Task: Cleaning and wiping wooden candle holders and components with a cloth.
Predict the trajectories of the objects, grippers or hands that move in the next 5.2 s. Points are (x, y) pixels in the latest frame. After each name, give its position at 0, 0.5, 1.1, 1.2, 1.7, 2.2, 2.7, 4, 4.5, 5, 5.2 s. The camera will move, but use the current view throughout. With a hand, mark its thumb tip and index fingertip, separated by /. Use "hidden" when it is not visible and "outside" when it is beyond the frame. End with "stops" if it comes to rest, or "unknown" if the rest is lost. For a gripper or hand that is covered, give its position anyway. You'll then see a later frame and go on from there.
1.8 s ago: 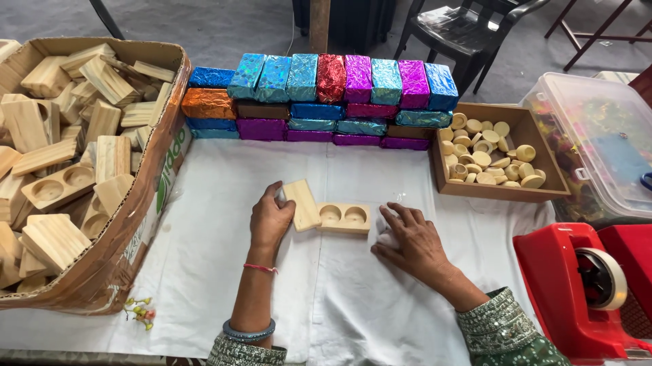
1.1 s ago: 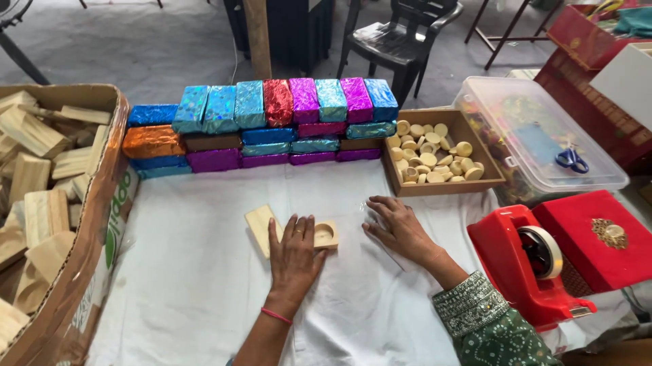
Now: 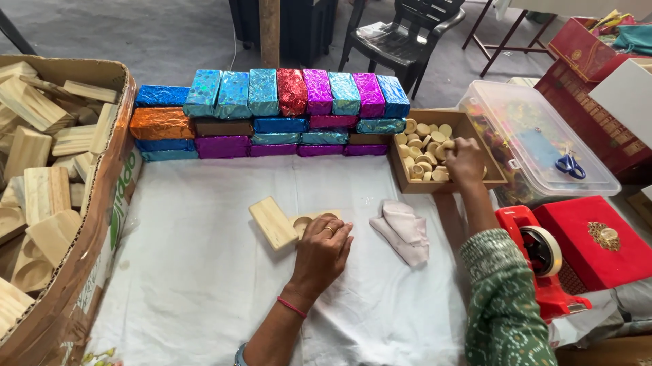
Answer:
pale pink wiping cloth: (401, 233) (397, 217) (372, 244) (369, 245) (373, 240) (378, 235) (384, 234) (383, 243) (393, 242) (380, 239) (380, 243)
small round wooden cup: (449, 146) (365, 248) hidden hidden hidden hidden hidden (358, 232) (375, 237) (364, 233) (360, 231)
left hand: (351, 237)/(350, 224) (362, 260)/(359, 227) (349, 250)/(355, 221) (351, 250)/(354, 226) (357, 248)/(355, 233) (372, 247)/(368, 228) (362, 236)/(375, 245) (357, 237)/(363, 229) (375, 245)/(380, 219) (363, 241)/(368, 230) (364, 244)/(361, 221)
right hand: (445, 153)/(449, 147) (377, 240)/(368, 225) (372, 251)/(363, 231) (369, 256)/(358, 238) (366, 246)/(369, 232) (374, 244)/(368, 219) (376, 243)/(378, 222) (373, 252)/(369, 235) (384, 248)/(374, 236) (376, 249)/(373, 224) (370, 251)/(373, 227)

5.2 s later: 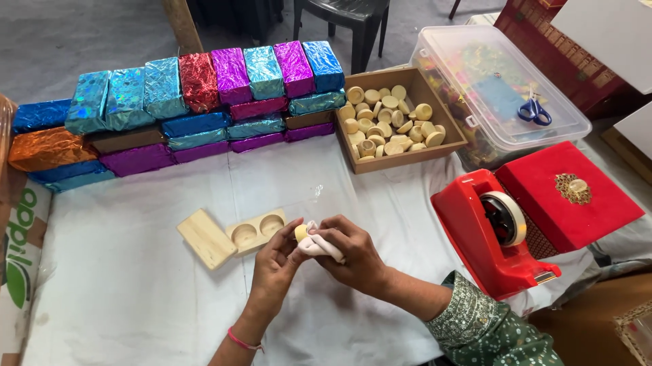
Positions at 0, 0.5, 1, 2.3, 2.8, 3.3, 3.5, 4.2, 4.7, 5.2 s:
pale pink wiping cloth: (320, 246) (331, 245) (329, 230) hidden hidden (291, 232) (266, 249) (305, 246) (278, 258) (283, 250)
small round wooden cup: (302, 233) (308, 234) (314, 238) (201, 240) (85, 297) (159, 266) (202, 255) (273, 232) (264, 235) (260, 253)
left hand: (306, 247)/(303, 220) (310, 245)/(309, 219) (314, 246)/(316, 230) (210, 255)/(195, 223) (97, 301)/(54, 283) (175, 279)/(149, 254) (212, 267)/(200, 243) (282, 243)/(268, 215) (260, 242)/(268, 225) (259, 268)/(260, 240)
right hand: (314, 254)/(310, 228) (327, 253)/(317, 239) (322, 242)/(311, 220) unknown

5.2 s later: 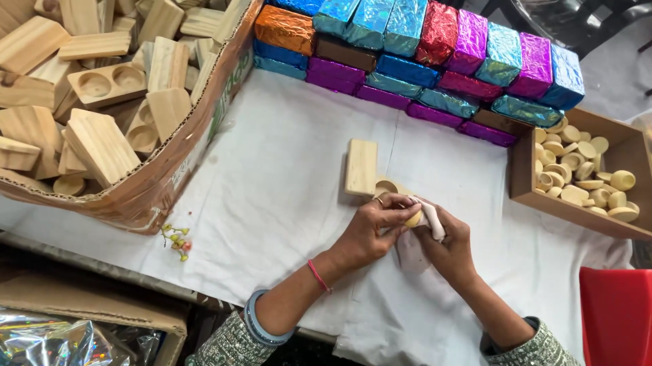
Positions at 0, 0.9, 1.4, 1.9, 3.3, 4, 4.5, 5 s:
pale pink wiping cloth: (425, 226) (426, 225) (431, 222) (414, 234) (463, 202) (460, 196) (462, 199) hidden
small round wooden cup: (414, 218) (411, 218) (414, 214) (401, 206) (390, 184) (392, 192) stops
left hand: (405, 229)/(421, 206) (408, 224)/(416, 214) (407, 220)/(419, 206) (394, 202)/(411, 211) (384, 180)/(388, 165) (385, 187)/(389, 182) (399, 178)/(401, 172) (593, 172)/(594, 167)
right hand: (415, 225)/(416, 199) (419, 228)/(422, 200) (417, 223)/(420, 199) (407, 231)/(408, 210) (468, 185)/(471, 182) (455, 186)/(460, 182) (460, 186)/(465, 181) (437, 196)/(445, 190)

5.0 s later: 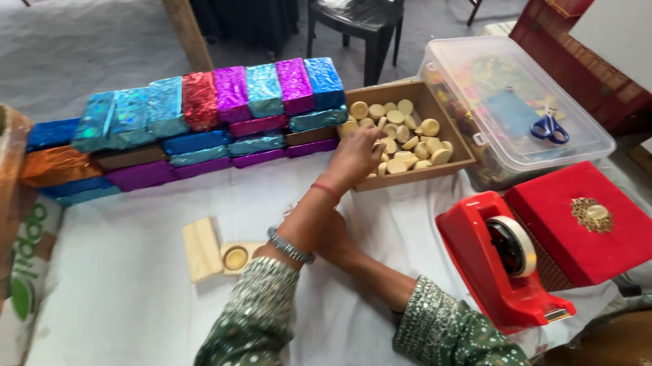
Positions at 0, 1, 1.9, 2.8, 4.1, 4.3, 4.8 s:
small round wooden cup: hidden (336, 174) (263, 237) (270, 241) (268, 239) (252, 232) (259, 230)
left hand: (385, 144)/(385, 139) (336, 174)/(329, 172) (263, 244)/(265, 243) (262, 243)/(278, 231) (259, 243)/(276, 233) (236, 233)/(265, 235) (254, 240)/(260, 219)
right hand: (295, 224)/(300, 214) (295, 216)/(298, 200) (274, 244)/(263, 220) (271, 245)/(265, 223) (273, 243)/(264, 223) (284, 230)/(276, 216) (275, 249)/(268, 232)

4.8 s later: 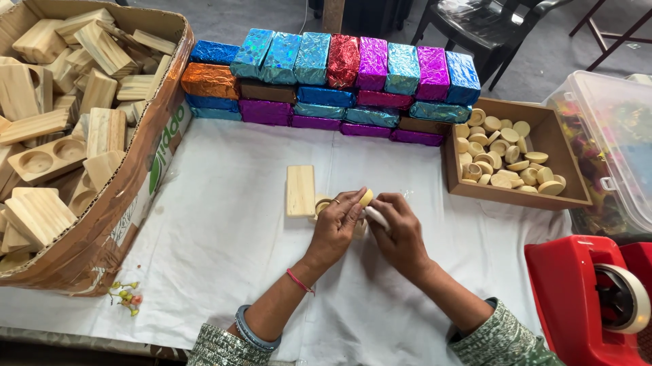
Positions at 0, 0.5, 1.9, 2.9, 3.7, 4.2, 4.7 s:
pale pink wiping cloth: (376, 219) (387, 206) (381, 218) (381, 220) (386, 216) (389, 210) (373, 219)
left hand: (360, 204)/(368, 188) (358, 202)/(372, 205) (357, 203)/(361, 192) (364, 205)/(376, 199) (370, 210)/(382, 199) (359, 201)/(371, 193) (351, 199)/(363, 187)
right hand: (369, 220)/(370, 201) (377, 206)/(379, 185) (376, 219)/(372, 208) (370, 218)/(377, 200) (376, 212)/(379, 193) (380, 203)/(380, 190) (365, 220)/(367, 197)

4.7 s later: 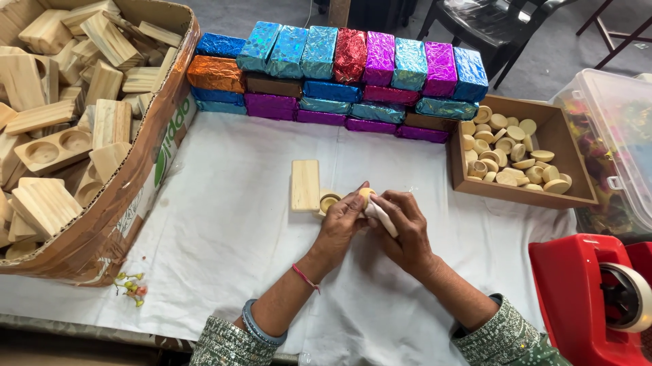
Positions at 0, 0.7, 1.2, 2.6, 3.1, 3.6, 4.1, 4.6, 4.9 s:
pale pink wiping cloth: (380, 217) (378, 217) (390, 210) (393, 210) (394, 211) (392, 210) (381, 219) (392, 208) (387, 214)
small round wooden cup: (366, 194) (364, 194) (371, 197) (377, 203) (379, 204) (363, 195) (369, 195) (373, 202) (371, 208)
left hand: (358, 196)/(370, 184) (359, 200)/(369, 194) (368, 205)/(373, 189) (374, 207)/(382, 199) (372, 207)/(382, 197) (354, 194)/(371, 197) (366, 203)/(370, 187) (371, 207)/(377, 198) (372, 206)/(380, 205)
right hand: (371, 217)/(375, 195) (370, 215)/(371, 195) (380, 206)/(379, 190) (379, 210)/(382, 189) (383, 210)/(383, 190) (383, 206)/(386, 190) (374, 220)/(373, 200) (382, 206)/(383, 187) (376, 214)/(379, 194)

